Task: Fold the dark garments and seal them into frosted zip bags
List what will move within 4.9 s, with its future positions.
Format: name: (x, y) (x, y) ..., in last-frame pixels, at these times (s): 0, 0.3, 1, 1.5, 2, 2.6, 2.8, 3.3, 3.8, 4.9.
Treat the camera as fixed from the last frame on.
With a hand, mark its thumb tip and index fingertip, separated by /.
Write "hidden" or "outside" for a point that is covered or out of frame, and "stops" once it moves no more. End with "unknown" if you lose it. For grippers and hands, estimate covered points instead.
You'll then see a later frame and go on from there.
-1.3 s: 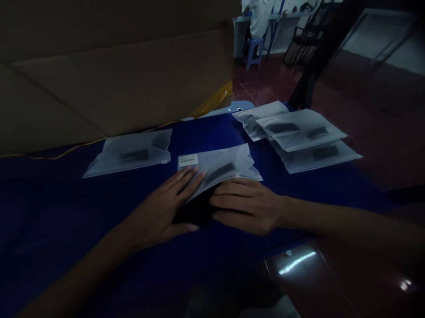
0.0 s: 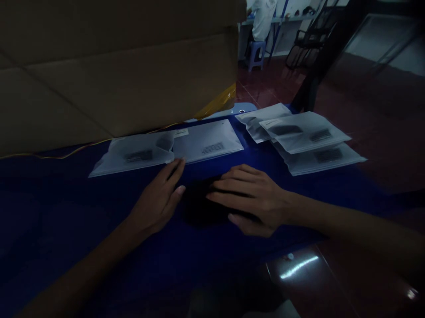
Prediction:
black garment: (209, 202) (215, 193) (214, 188) (210, 180) (203, 178) (200, 183) (201, 188) (210, 218) (209, 213) (207, 211)
left hand: (184, 188)/(187, 159) (184, 190)/(186, 157) (209, 219)/(197, 162) (167, 200)/(196, 178) (163, 179)/(168, 161) (167, 179)/(170, 171) (170, 198)/(173, 189) (186, 203)/(194, 200) (191, 212)/(197, 176) (195, 222)/(199, 176)
right hand: (228, 215)/(209, 200) (230, 178)/(212, 166) (220, 211)/(211, 201) (252, 150)/(245, 135) (261, 152)/(239, 142) (226, 178)/(226, 167) (232, 178)/(232, 171) (255, 209)/(240, 201) (253, 207)/(228, 190) (224, 183)/(219, 154)

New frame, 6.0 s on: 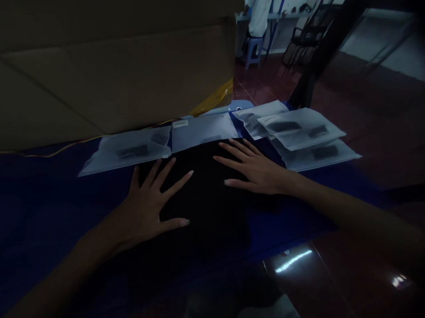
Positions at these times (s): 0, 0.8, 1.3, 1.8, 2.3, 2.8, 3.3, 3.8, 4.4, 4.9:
black garment: (203, 208) (207, 207) (205, 195) (201, 184) (207, 180) (208, 181) (207, 178) stops
left hand: (188, 218)/(192, 173) (179, 257)/(181, 256) unknown
right hand: (224, 188)/(213, 158) (258, 241)/(230, 206) (236, 190)/(233, 196) (235, 152)/(223, 154) (264, 197)/(223, 170) (262, 190)/(229, 161) (239, 156)/(232, 127) (222, 184)/(209, 156) (226, 177)/(221, 152) (239, 158)/(235, 138)

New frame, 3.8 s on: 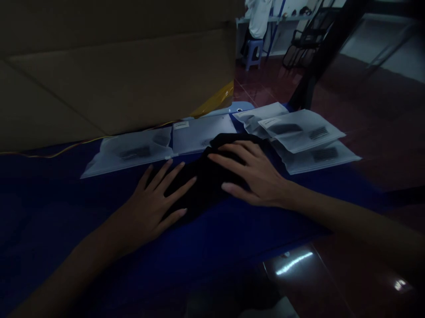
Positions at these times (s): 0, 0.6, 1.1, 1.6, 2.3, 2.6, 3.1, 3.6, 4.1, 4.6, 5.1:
black garment: (207, 178) (205, 178) (206, 178) (206, 178) (221, 192) (210, 200) (201, 200) (209, 189) (210, 185) (211, 183) (212, 180)
left hand: (184, 209)/(197, 180) (181, 200)/(188, 171) (177, 202)/(185, 172) (176, 198)/(183, 170) (196, 214)/(207, 182) (189, 222)/(189, 166) (175, 197)/(199, 173) (199, 220)/(210, 183) (199, 225)/(207, 182) stops
right hand: (222, 185)/(209, 157) (226, 178)/(221, 153) (239, 160)/(235, 139) (240, 157)/(242, 145) (242, 168)/(226, 144) (228, 186)/(209, 147) (222, 233)/(196, 234) (222, 192)/(207, 177) (230, 183)/(212, 164) (226, 181)/(213, 161) (233, 167)/(232, 142)

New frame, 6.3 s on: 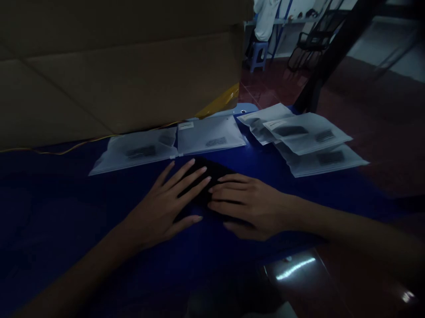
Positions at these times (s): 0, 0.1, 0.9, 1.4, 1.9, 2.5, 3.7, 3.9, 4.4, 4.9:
frosted zip bag with white label: (211, 135) (211, 135) (211, 135) (209, 150) (210, 155) (216, 159) (208, 163) (207, 164) (211, 163) (213, 164)
black garment: (211, 187) (214, 187) (212, 198) (210, 221) (213, 214) (210, 216) (213, 203) (212, 194) (206, 190) (209, 175)
left hand: (202, 217)/(212, 179) (204, 219)/(213, 180) (193, 192)/(197, 160) (189, 181)/(194, 166) (179, 185)/(191, 181) (184, 197)/(196, 186) (191, 197)/(196, 194) (191, 198)/(197, 195) (186, 189)/(190, 187) (185, 190)/(189, 189)
right hand: (222, 228)/(209, 209) (218, 230)/(211, 195) (227, 204)/(212, 205) (224, 215)/(206, 213) (222, 209)/(209, 206) (219, 210)/(204, 206) (226, 193)/(208, 188) (230, 183)/(209, 176) (225, 197)/(213, 195) (222, 193)/(211, 179)

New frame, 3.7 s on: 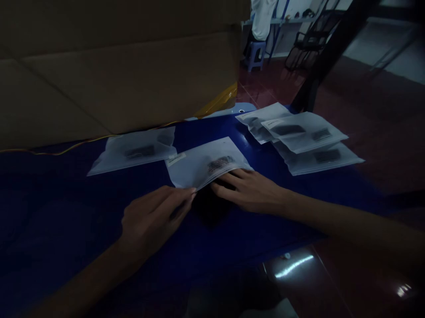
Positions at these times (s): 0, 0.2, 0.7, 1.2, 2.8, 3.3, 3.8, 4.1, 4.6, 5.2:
frosted zip bag with white label: (207, 163) (206, 163) (211, 162) (212, 163) (226, 166) (213, 161) (210, 164) (202, 187) stops
black garment: (212, 201) (212, 193) (206, 189) (209, 174) hidden hidden hidden hidden hidden hidden
left hand: (190, 196)/(195, 193) (191, 197)/(197, 194) (185, 188)/(190, 186) (184, 189)/(189, 188) unknown
right hand: (225, 192)/(207, 187) (229, 182)/(208, 175) (224, 196)/(213, 194) (222, 192)/(210, 179) (220, 205)/(222, 207) (251, 162)/(247, 168) (248, 165)/(244, 166) (236, 205)/(225, 199) (230, 208)/(204, 183) (226, 213)/(204, 184)

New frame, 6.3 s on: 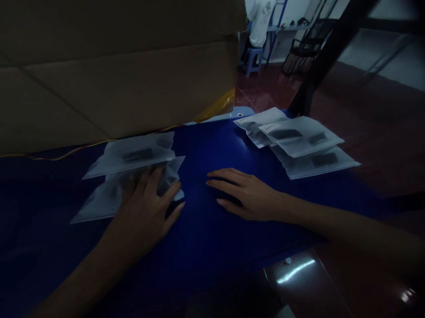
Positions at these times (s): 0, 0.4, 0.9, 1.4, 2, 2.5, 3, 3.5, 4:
frosted zip bag with white label: (126, 192) (115, 189) (118, 188) stops
frosted zip bag with dark contents: (301, 136) (301, 136) (301, 136) (304, 136) (306, 134) (302, 135) (235, 166) (233, 164) (230, 169)
left hand: (177, 200)/(180, 183) (186, 197)/(180, 181) (206, 245)/(222, 207) (206, 244)/(222, 207) (207, 244)/(222, 207) (206, 243)/(222, 207) (209, 245)/(217, 193) (211, 240)/(213, 185) (211, 236)/(213, 185)
right hand: (218, 202)/(206, 184) (219, 200)/(209, 186) (224, 190)/(214, 173) (256, 149)/(259, 142) (255, 156)/(267, 140) (248, 157)/(256, 143) (213, 232)/(203, 202) (239, 213)/(207, 193) (237, 174)/(217, 167)

